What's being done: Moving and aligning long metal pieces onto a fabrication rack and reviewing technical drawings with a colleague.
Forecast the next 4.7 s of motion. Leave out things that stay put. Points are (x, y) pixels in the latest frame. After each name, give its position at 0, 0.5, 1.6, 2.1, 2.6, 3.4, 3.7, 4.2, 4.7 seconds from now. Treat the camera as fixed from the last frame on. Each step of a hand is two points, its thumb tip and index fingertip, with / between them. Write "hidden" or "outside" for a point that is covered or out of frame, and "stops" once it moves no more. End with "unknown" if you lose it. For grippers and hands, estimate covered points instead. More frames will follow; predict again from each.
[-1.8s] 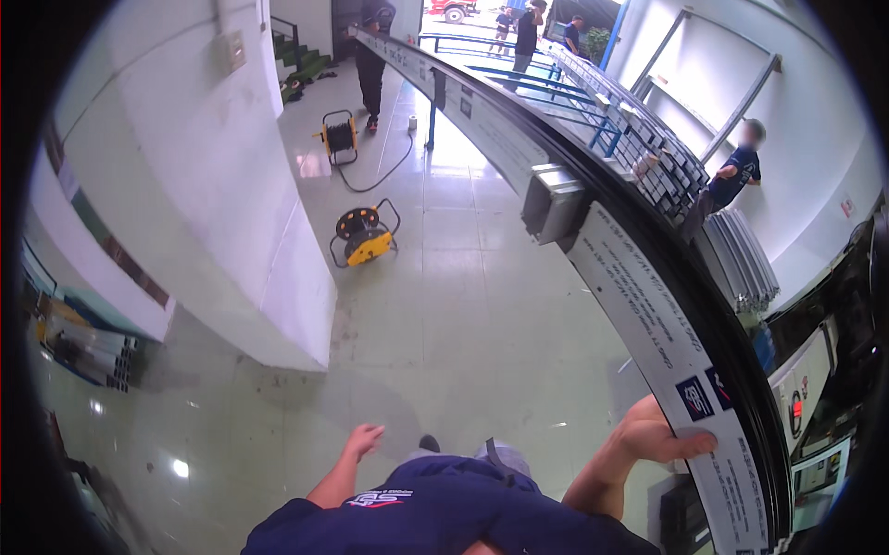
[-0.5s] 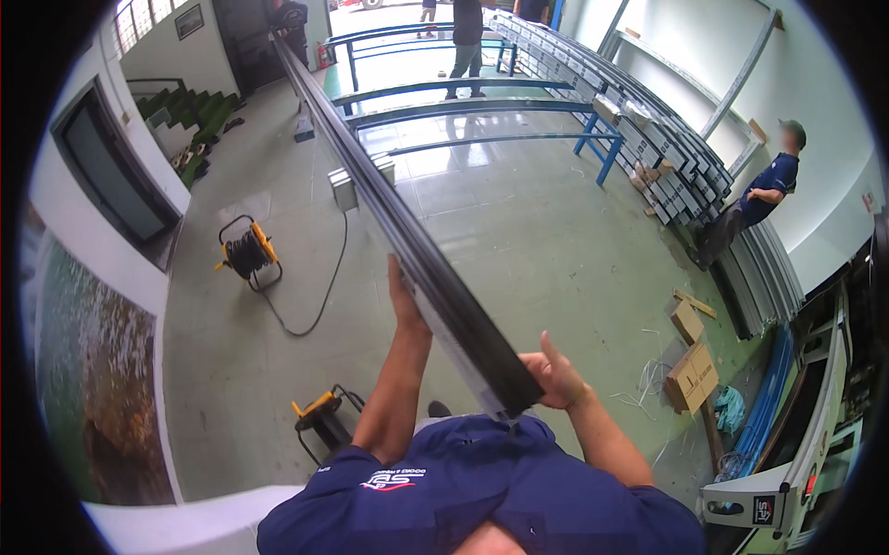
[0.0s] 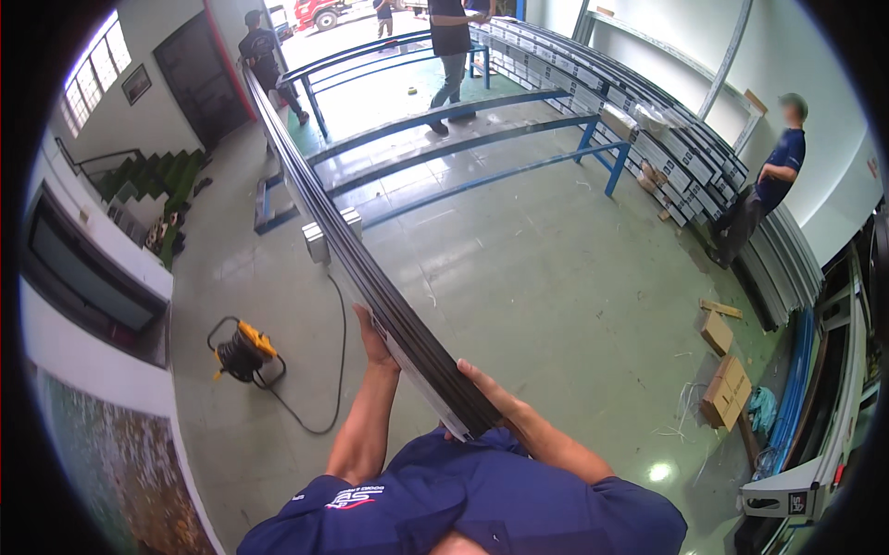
long black metal profile with silver bracket: (338, 239) (320, 154) (292, 155) (295, 156) (292, 154) (338, 134) (365, 127) (381, 123) (412, 105)
left hand: (352, 305)/(387, 295) (330, 205)/(364, 208) (319, 238)/(335, 239) (314, 241)/(330, 247) (301, 249)/(326, 262) (356, 218)/(384, 231) (384, 210)/(416, 225) (399, 284)/(407, 293) (544, 244)/(538, 253)
right hand: (465, 361)/(437, 398) (382, 233)/(378, 262) (330, 258)/(335, 271) (332, 261)/(339, 277) (407, 309)/(420, 326) (419, 325)/(427, 337) (473, 355)/(472, 368) (552, 399)/(550, 412) (641, 308)/(639, 319)

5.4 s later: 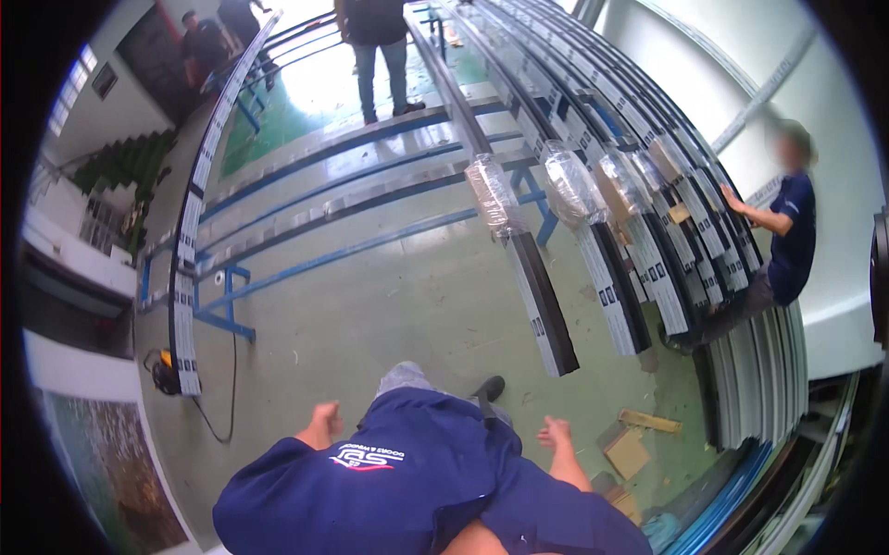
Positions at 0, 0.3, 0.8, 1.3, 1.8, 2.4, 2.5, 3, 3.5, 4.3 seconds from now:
left hand: (342, 402)/(342, 408) (398, 361)/(393, 361) (360, 393)/(360, 400) (354, 367)/(357, 373) (358, 380)/(360, 386) (360, 374)/(363, 380) (361, 374)/(364, 381) (357, 386)/(360, 391) (358, 373)/(362, 378) (351, 376)/(356, 381)
right hand: (541, 419)/(538, 427) (601, 351)/(596, 364) (538, 324)/(564, 314) (543, 323)/(567, 316) (543, 323)/(567, 316) (482, 337)/(492, 318) (474, 359)/(486, 349) (514, 397)/(524, 402) (489, 379)/(498, 379) (446, 260)/(452, 242)

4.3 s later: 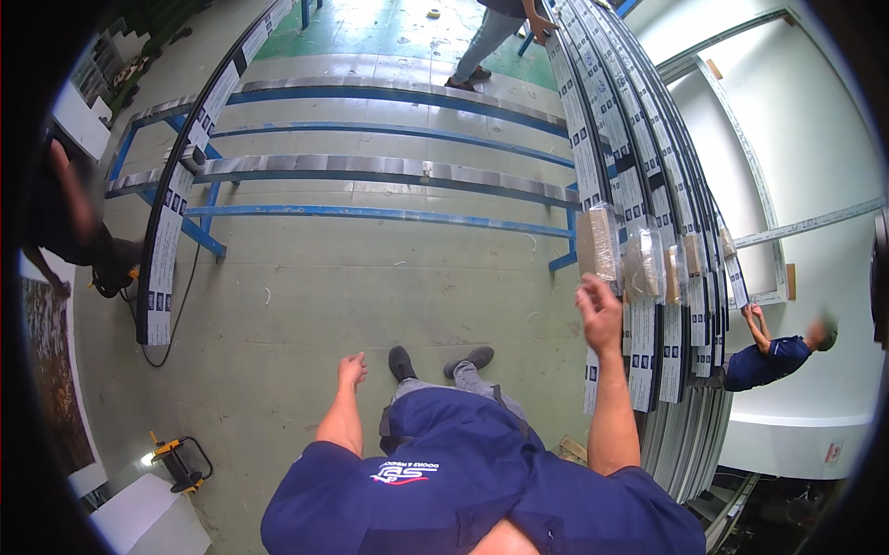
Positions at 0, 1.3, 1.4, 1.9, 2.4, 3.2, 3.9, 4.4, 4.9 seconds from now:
long black metal profile with plastic-wrapped pad: (599, 244) (606, 250) (600, 249) (614, 235) (674, 225) (646, 271) stops
left hand: (362, 354)/(361, 358) (607, 392)/(586, 382) (597, 392)/(581, 381) (610, 385)/(598, 371) (680, 387)/(662, 372) (452, 546)/(451, 546) outside stops
right hand: (578, 301)/(585, 285) (585, 465)/(584, 469) (585, 474)/(584, 478) (583, 446)/(577, 448) (606, 424)/(604, 421) (563, 450)/(560, 440) (469, 474)/(479, 470) (395, 461)/(404, 452) (454, 362)/(462, 358)

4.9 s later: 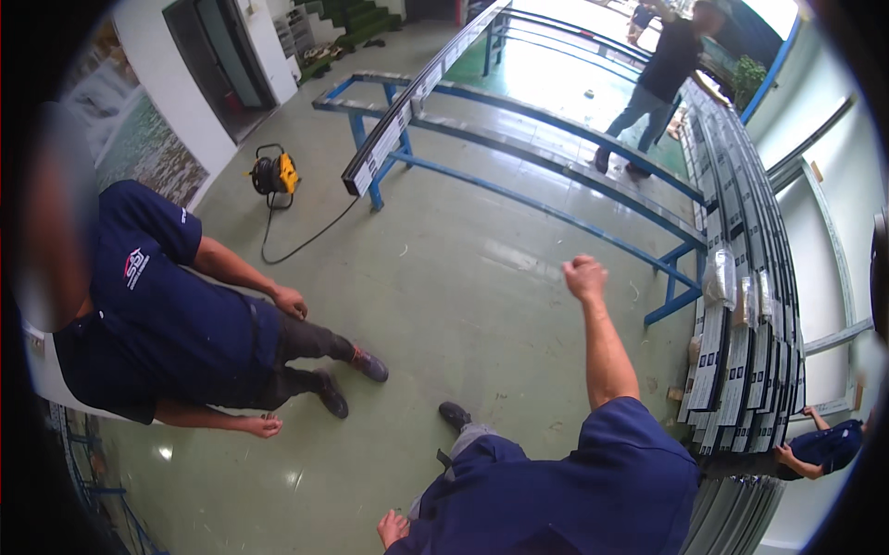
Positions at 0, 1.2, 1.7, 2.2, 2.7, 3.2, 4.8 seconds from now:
left hand: (390, 511)/(393, 515) outside outside outside outside outside outside
right hand: (557, 269)/(562, 273) (430, 485)/(436, 483) (325, 489)/(327, 482) (334, 482)/(334, 477) outside outside outside

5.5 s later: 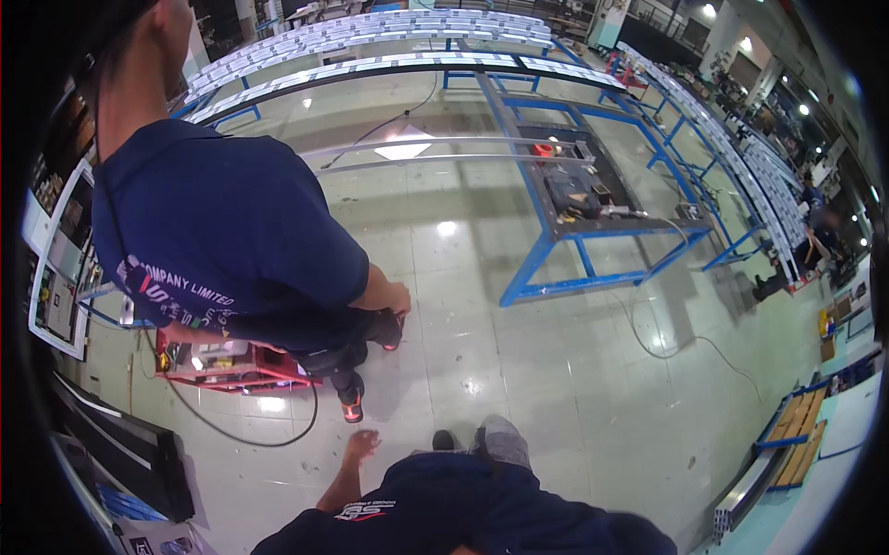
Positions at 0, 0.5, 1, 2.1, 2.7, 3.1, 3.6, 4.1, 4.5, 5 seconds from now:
long black metal profile with white printed film: (410, 67) (410, 67) (410, 67) (377, 83) (378, 94) (369, 95) (399, 91) (479, 88) (460, 95) (409, 96)
left hand: (375, 435)/(376, 435) (412, 278)/(412, 282) (402, 181)/(405, 189) (475, 258)/(472, 269) (454, 244)/(454, 259) (461, 247)/(457, 260) (393, 228)/(391, 240) (364, 190)/(361, 204) (370, 179)/(365, 190) (428, 231)/(432, 250)
right hand: (515, 423)/(520, 414) (534, 298)/(533, 304) (516, 133)/(513, 139) (469, 63)/(463, 71) (465, 77)/(458, 84) (471, 82)/(464, 89) (495, 73)/(489, 79) (493, 73)/(489, 78) (483, 78)/(479, 82) (488, 83)/(481, 88)

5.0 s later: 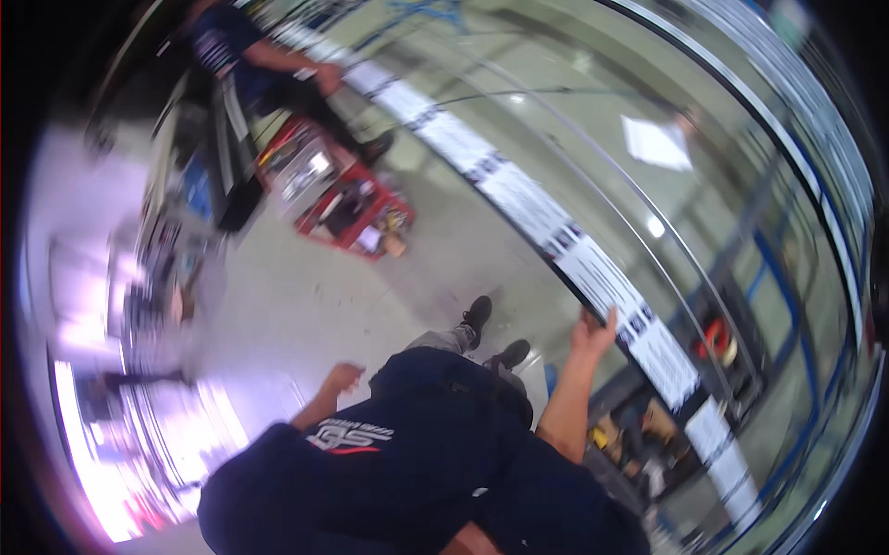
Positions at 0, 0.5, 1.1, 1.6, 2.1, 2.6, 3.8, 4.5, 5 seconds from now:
long black metal profile with white printed film: (535, 215) (507, 176) (518, 173) (525, 195) (520, 179) (520, 179) hidden hidden hidden
white technical drawing sheets: (656, 144) (656, 144) (656, 144) (656, 144) (656, 144) hidden (653, 113) (615, 126) (506, 171)
left hand: (372, 371)/(368, 378) (401, 346)/(396, 343) (400, 367)/(402, 370) (394, 356)/(395, 356) (404, 360)/(403, 358) (451, 312)/(437, 307) unknown
right hand: (614, 303)/(611, 292) (624, 298)/(614, 285) (632, 294)/(613, 273) (623, 299)/(596, 287) (494, 306)/(499, 305) (529, 238)/(540, 235) (645, 130)/(651, 129) (604, 123)/(610, 117) (508, 172)/(508, 169)

